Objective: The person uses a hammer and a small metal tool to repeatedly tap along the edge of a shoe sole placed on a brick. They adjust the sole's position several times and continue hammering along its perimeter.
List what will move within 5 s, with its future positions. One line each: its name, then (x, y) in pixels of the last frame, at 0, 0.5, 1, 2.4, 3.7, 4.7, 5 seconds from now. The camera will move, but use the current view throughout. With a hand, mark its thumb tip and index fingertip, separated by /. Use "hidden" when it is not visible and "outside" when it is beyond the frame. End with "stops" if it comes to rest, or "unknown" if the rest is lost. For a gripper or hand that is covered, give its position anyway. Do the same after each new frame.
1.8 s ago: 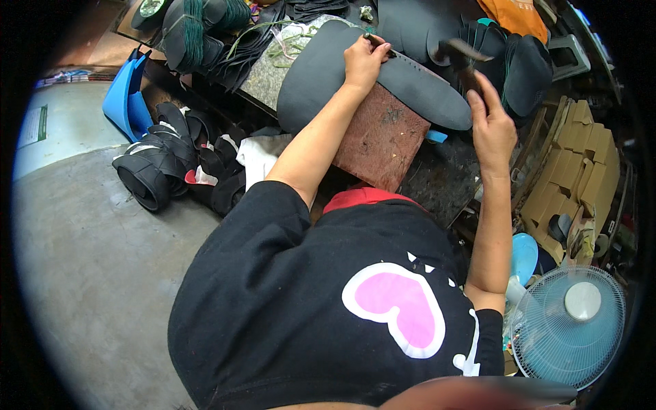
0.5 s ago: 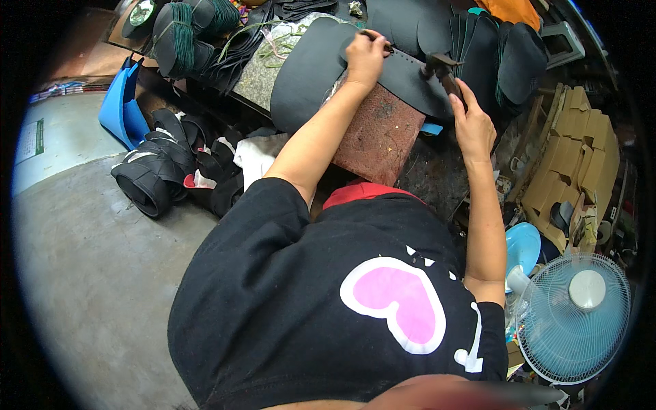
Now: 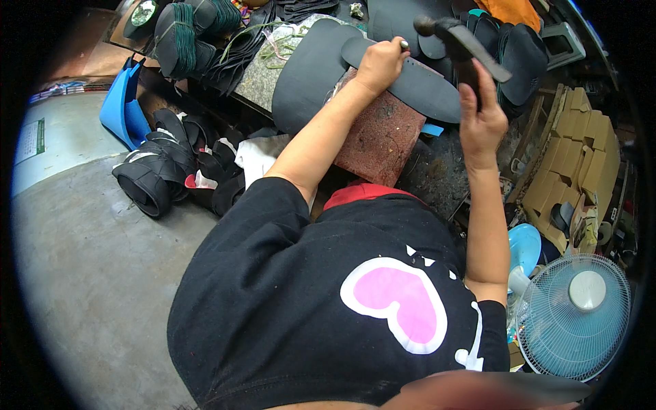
claw hammer with wooden handle: (463, 59) (478, 62) (465, 81) (480, 50) (487, 58) (456, 79) (449, 85)
small metal hole punch: (402, 47) (391, 47) (394, 49) (378, 40) (387, 44) (397, 49) (373, 42)
left hand: (407, 52)/(401, 47) (399, 49)/(395, 45) (400, 48)/(398, 48) (391, 44)/(383, 42) (397, 49)/(391, 46) (409, 55)/(403, 52) (382, 40)/(378, 40)
right hand: (458, 84)/(467, 63) (477, 92)/(486, 73) (469, 97)/(476, 82) (473, 82)/(485, 56) (487, 90)/(498, 68) (457, 98)/(465, 83) (451, 102)/(459, 88)

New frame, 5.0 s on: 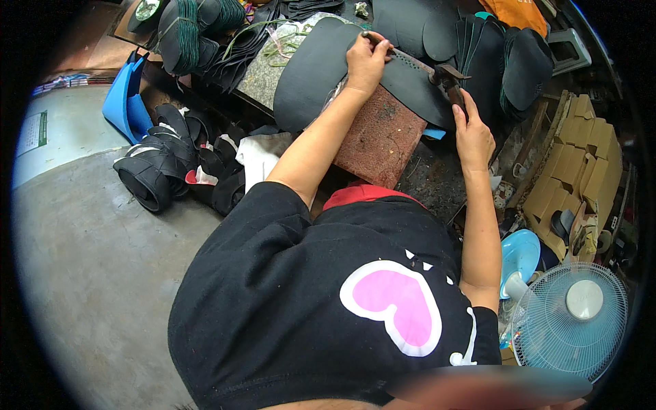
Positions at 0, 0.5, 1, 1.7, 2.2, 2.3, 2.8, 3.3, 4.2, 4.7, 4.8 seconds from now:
claw hammer with wooden handle: (452, 88) (461, 62) (487, 63) (491, 64) (452, 86) (451, 85) (464, 68) (454, 87) (451, 86) (458, 66) (449, 74)
small metal hole punch: (377, 42) (406, 50) (394, 47) (402, 50) (393, 55) (379, 44) (380, 45) (383, 46) (381, 47) (406, 53) (402, 54)
left hand: (386, 40)/(382, 40) (410, 57)/(400, 50) (403, 52)/(397, 48) (409, 57)/(405, 51) (398, 49)/(396, 50) (387, 41)/(385, 41) (393, 46)/(388, 46) (392, 44)/(388, 47) (387, 44)/(384, 43) (410, 59)/(404, 54) (410, 58)/(404, 53)
right hand: (454, 105)/(463, 91) (457, 86)/(470, 63) (482, 96)/(491, 74) (479, 96)/(491, 74) (455, 101)/(463, 88) (455, 101)/(463, 87) (468, 92)/(473, 72) (458, 102)/(466, 88) (453, 101)/(460, 89) (452, 87)/(466, 64) (450, 94)/(457, 80)

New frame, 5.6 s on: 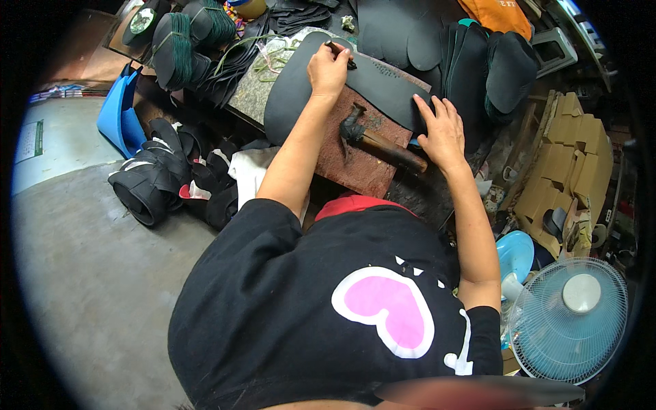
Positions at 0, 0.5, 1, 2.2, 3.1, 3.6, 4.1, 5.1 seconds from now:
claw hammer with wooden handle: (377, 142) (377, 142) (377, 142) (377, 142) (377, 142) (387, 148) (416, 94) (426, 89)
small metal hole punch: (340, 53) (301, 33) (303, 62) (339, 67) (430, 131) (381, 70) (345, 56) (356, 55)
dark grey shoe insole: (379, 86) (438, 51) hidden hidden hidden hidden hidden hidden
dark grey shoe insole: (297, 82) (297, 82) (297, 82) (383, 84) (399, 88) (380, 86) stops
left hand: (346, 50)/(343, 52) (301, 25)/(303, 26) (307, 55)/(307, 56) (348, 62)/(347, 61) (427, 141)/(432, 131) (390, 69)/(385, 69) (349, 50)/(347, 49) (364, 51)/(360, 50)
right hand: (426, 130)/(418, 93) (489, 103)/(489, 89) (448, 107)/(461, 87) (436, 109)/(437, 89) (459, 106)/(459, 93) (406, 136)/(414, 130) (422, 112)/(434, 101) (430, 102)/(437, 93)

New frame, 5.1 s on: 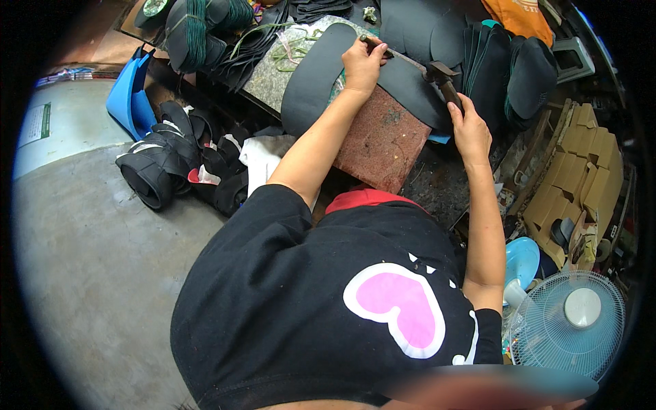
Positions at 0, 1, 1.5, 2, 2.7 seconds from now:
claw hammer with wooden handle: (447, 87) (452, 80) (458, 87) (457, 83) (470, 90)
small metal hole punch: (377, 47) (386, 46) (386, 47) (401, 49) (397, 54)
left hand: (385, 44)/(382, 43) (393, 46)/(390, 47) (392, 44)/(392, 46) (408, 54)/(402, 51) (405, 49)/(404, 48)
right hand: (450, 101)/(457, 92) (456, 96)/(461, 80) (461, 103)/(468, 85) (458, 100)/(465, 81) (471, 105)/(479, 86)

